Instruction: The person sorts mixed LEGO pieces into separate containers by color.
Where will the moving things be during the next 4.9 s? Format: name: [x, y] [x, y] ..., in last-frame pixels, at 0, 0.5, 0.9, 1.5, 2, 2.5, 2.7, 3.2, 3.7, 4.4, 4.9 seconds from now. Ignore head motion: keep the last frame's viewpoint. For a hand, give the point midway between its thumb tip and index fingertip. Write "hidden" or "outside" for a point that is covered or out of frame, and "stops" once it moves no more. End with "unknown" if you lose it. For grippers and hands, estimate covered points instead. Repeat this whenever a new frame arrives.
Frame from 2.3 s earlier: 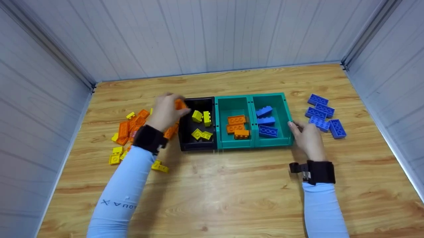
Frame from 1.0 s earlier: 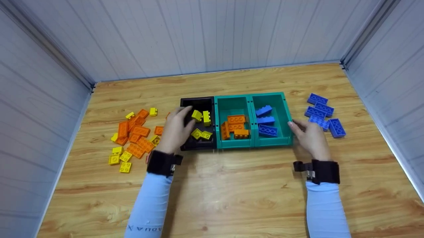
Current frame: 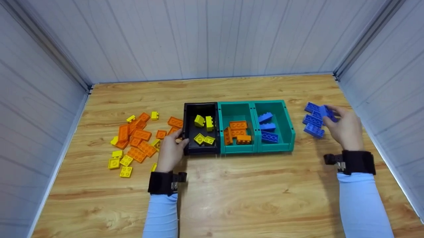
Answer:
blue rectangular LEGO brick: [327, 113] [263, 109] [269, 116] [272, 119] stops
blue rectangular LEGO brick: [314, 131] [314, 131] [314, 131] [314, 131] [312, 128] [312, 132] [311, 132] [289, 120] [269, 138] stops
right hand: [321, 111] [258, 107] [265, 112] [302, 112] [307, 125] [307, 132] [306, 134] [283, 121] [266, 130] [309, 120] [308, 124]

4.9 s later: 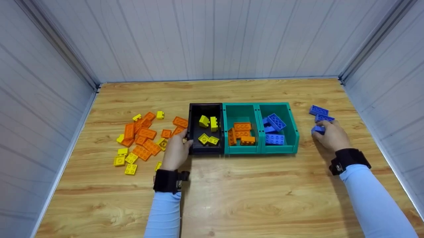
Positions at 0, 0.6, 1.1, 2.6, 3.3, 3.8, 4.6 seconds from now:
blue rectangular LEGO brick: [319, 129] [299, 119] [271, 124] stops
orange rectangular LEGO brick: [129, 131] [129, 131] [129, 131] [130, 129] [198, 113] [243, 123] [240, 130]
left hand: [188, 133] [188, 133] [188, 132] [131, 126] [202, 114] [246, 122] [163, 130]
right hand: [313, 127] [292, 120] [271, 126] [292, 127] stops

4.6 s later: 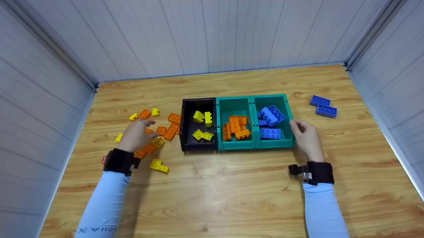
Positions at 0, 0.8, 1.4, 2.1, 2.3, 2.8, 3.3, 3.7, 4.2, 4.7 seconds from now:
orange rectangular LEGO brick: [149, 147] [151, 143] [146, 136] [240, 126] [242, 125] [244, 130] stops
orange rectangular LEGO brick: [172, 132] [172, 132] [172, 132] [172, 132] [172, 132] [173, 129] [174, 127] [173, 129] [205, 105] [242, 111]
left hand: [156, 127] [154, 140] [151, 134] [240, 124] [243, 125] [190, 117] [171, 129] [169, 132] [203, 107] [236, 110]

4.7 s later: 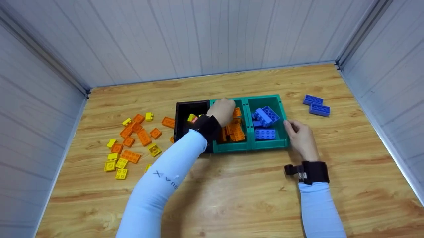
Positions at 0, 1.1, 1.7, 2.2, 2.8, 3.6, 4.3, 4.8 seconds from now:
small square orange LEGO brick: [156, 133] [155, 133] [162, 126] [219, 130] [224, 134] stops
orange rectangular LEGO brick: [144, 138] [144, 138] [144, 138] [144, 138] [144, 138] [146, 140] [158, 123] [225, 109]
left hand: [230, 112] [155, 130] [164, 127] [219, 131] [221, 132] [147, 131] [158, 122] [223, 107]

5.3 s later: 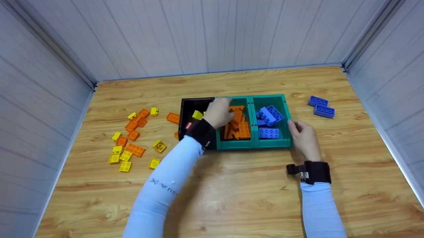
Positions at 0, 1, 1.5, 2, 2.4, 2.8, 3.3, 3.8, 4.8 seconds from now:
orange rectangular LEGO brick: [135, 149] [135, 149] [139, 147] [184, 120] [229, 124] [232, 130] stops
small yellow LEGO brick: [161, 168] [161, 168] [161, 168] [161, 168] [161, 168] [161, 168] [161, 168] [162, 167] [183, 141]
left hand: [231, 104] [138, 141] [141, 143] [186, 118] [231, 121] [224, 123] [178, 132] [163, 162] [183, 141]

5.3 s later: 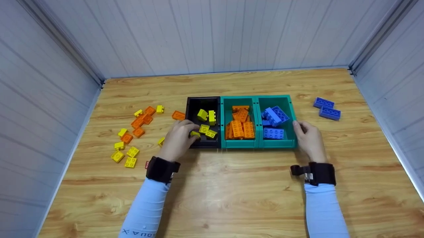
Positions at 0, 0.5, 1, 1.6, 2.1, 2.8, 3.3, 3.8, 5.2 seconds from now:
small yellow LEGO brick: [159, 161] [159, 161] [157, 163] [166, 151] [204, 129] [208, 137] stops
small yellow LEGO brick: [162, 141] [162, 141] [162, 141] [162, 141] [162, 141] [162, 141] [162, 141] [166, 143] [210, 125]
left hand: [196, 131] [171, 136] [160, 162] [170, 149] [206, 128] [181, 116] [167, 137] [168, 141] [187, 119]

